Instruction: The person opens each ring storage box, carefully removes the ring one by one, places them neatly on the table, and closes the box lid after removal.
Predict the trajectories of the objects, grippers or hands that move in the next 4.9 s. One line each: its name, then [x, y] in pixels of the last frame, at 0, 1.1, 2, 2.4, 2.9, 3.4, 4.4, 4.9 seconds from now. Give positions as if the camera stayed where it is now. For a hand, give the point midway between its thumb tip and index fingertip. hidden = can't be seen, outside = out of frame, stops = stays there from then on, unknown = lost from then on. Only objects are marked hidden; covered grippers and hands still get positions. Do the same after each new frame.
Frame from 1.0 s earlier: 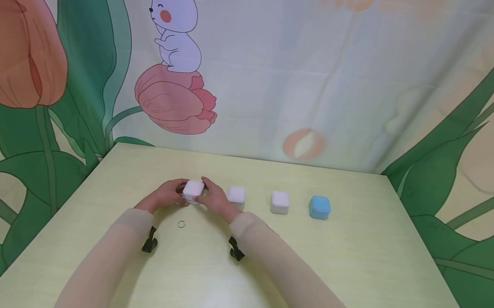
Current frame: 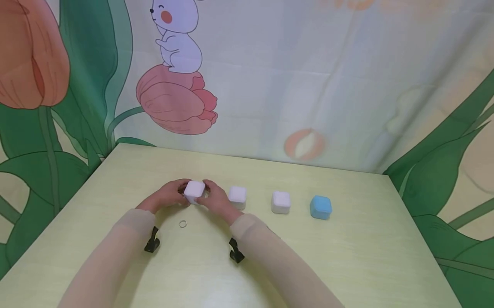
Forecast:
left hand: [193, 188] [190, 185] [175, 176] [177, 179] [191, 180] [201, 186] [226, 193] [227, 191]
right hand: [201, 185] [201, 182] [208, 187] [220, 188] [233, 198] [242, 202] [253, 191] [249, 189]

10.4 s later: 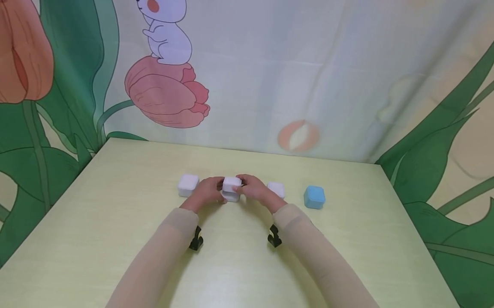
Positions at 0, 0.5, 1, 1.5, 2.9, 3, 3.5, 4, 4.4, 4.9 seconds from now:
right hand: [231, 178] [231, 178] [232, 175] [230, 175] [240, 172] [239, 175] [234, 185] [231, 188] stops

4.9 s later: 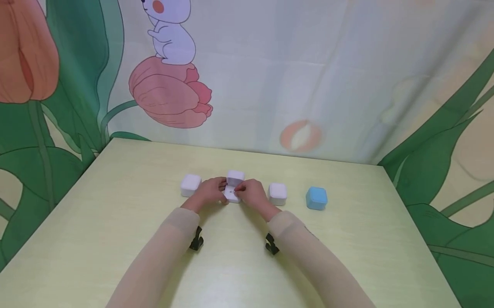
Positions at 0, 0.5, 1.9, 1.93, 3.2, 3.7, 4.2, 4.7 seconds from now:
silver ring: [232, 192] [232, 192] [233, 190] [233, 191] [234, 190] [235, 190] [237, 189] [241, 186]

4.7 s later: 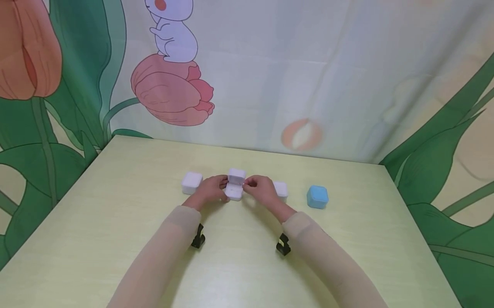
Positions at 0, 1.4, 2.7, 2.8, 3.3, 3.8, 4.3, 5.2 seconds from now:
silver ring: [242, 185] [246, 198] [235, 205] [235, 206] [233, 209] [232, 211] [230, 213] [228, 217]
right hand: [239, 183] [242, 194] [233, 200] [233, 200] [232, 202] [231, 204] [228, 206] [227, 209]

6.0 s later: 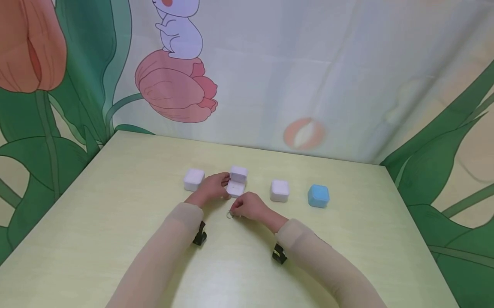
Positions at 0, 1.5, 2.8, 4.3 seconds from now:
right hand: [228, 206] [227, 208] [233, 192] [243, 162]

